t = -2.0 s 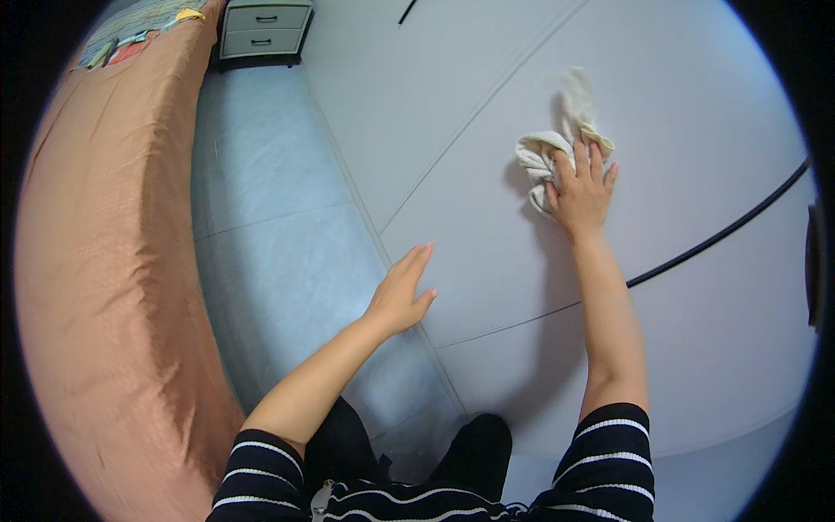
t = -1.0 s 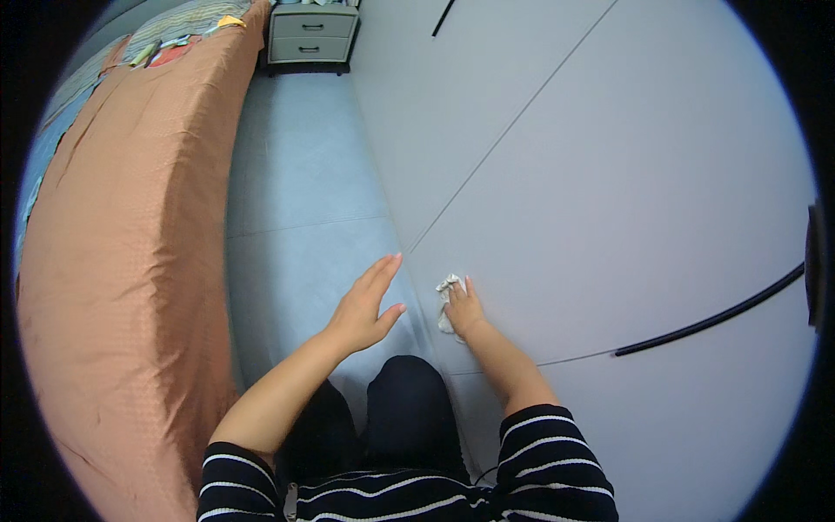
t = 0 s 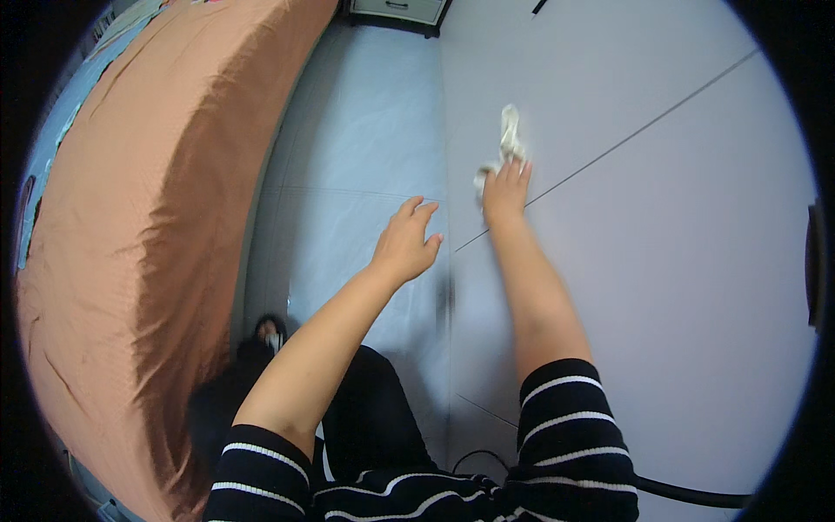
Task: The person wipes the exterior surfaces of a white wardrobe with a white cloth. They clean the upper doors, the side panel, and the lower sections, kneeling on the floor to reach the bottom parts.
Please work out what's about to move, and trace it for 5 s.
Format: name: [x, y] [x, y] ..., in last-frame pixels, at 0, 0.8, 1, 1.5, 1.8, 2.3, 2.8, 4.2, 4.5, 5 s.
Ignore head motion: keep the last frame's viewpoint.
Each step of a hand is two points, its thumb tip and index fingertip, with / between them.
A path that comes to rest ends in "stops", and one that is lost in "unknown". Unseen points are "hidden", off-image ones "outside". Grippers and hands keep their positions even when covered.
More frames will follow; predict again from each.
white cloth: [504, 154] [471, 239] [482, 222] [527, 204] [497, 221] [509, 228] [514, 178] [474, 224] [498, 322] [473, 292]
left hand: [436, 237]/[430, 205] [454, 238]/[448, 222] [448, 239]/[440, 226] [477, 226]/[472, 223] [501, 220]/[508, 221] [516, 252]/[508, 230] [520, 200]/[517, 184] [486, 239]/[473, 229] [514, 351]/[499, 316] [482, 292]/[482, 294]
right hand: [492, 186]/[498, 175] [464, 259]/[468, 249] [475, 239]/[480, 227] [510, 232]/[516, 213] [489, 253]/[496, 227] [506, 284]/[514, 254] [535, 292]/[545, 275] [536, 322]/[555, 302] [534, 316]/[561, 300] [509, 306]/[554, 286]

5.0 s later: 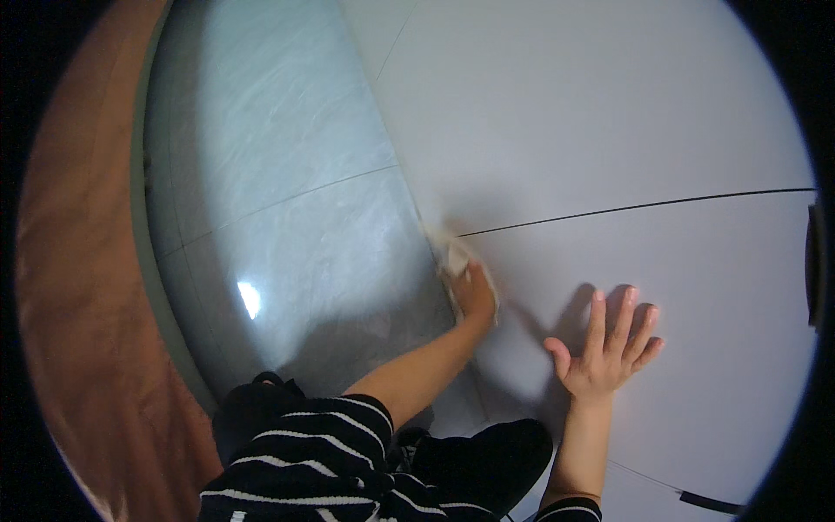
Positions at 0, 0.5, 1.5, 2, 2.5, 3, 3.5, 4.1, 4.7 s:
white cloth: [461, 265] [452, 258] [568, 208] [540, 239] [540, 196] [625, 69] [652, 63] [656, 82] [655, 70]
left hand: [474, 265]/[471, 261] [445, 234]/[453, 238] [574, 250]/[577, 202] [542, 261]/[558, 233] [562, 231]/[569, 208] [648, 95]/[642, 69] [671, 103]/[672, 86] [674, 108]/[676, 81] [674, 102]/[676, 77]

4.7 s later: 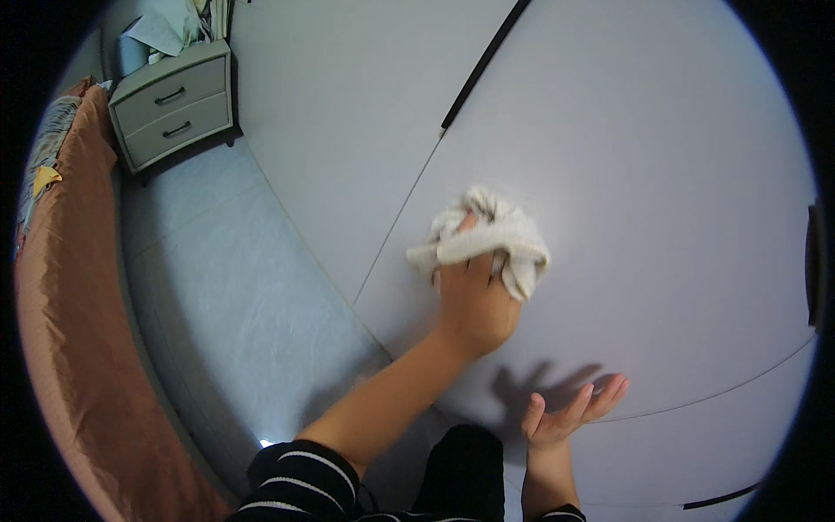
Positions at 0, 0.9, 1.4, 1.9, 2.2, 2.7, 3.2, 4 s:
white cloth: [488, 243] [402, 304] [395, 330] [391, 323] [403, 340] [389, 333] [386, 339] [380, 333]
left hand: [519, 269]/[516, 236] [420, 309]/[408, 297] [399, 326]/[398, 322] [404, 325]/[397, 321] [405, 333]/[402, 330] [390, 322]/[393, 325] [389, 330]/[388, 329] [396, 330]/[396, 331]
right hand: [540, 399]/[594, 382] [555, 391]/[598, 370] [566, 394]/[607, 371] stops

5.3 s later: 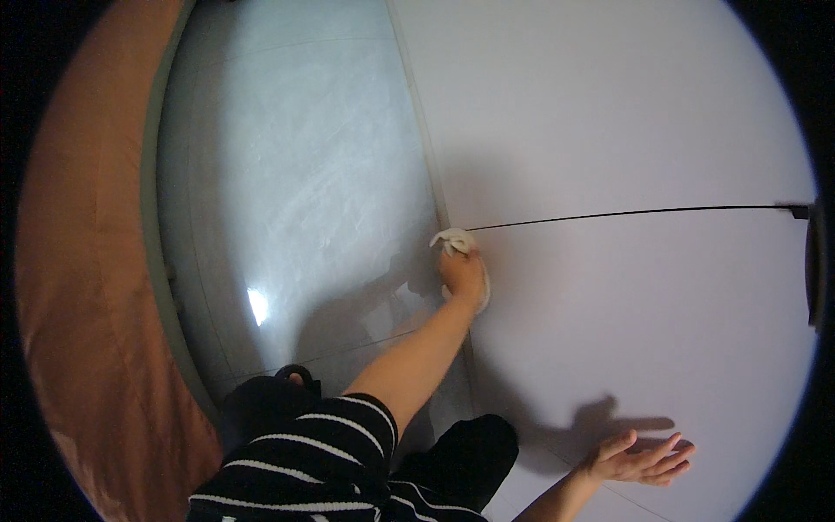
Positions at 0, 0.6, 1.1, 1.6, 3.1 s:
white cloth: [459, 251] [475, 235] [464, 184] [446, 166] [466, 195]
left hand: [475, 246]/[471, 246] [503, 243]/[494, 239] [488, 188]/[479, 186] [466, 175]/[463, 173] [497, 197]/[489, 193]

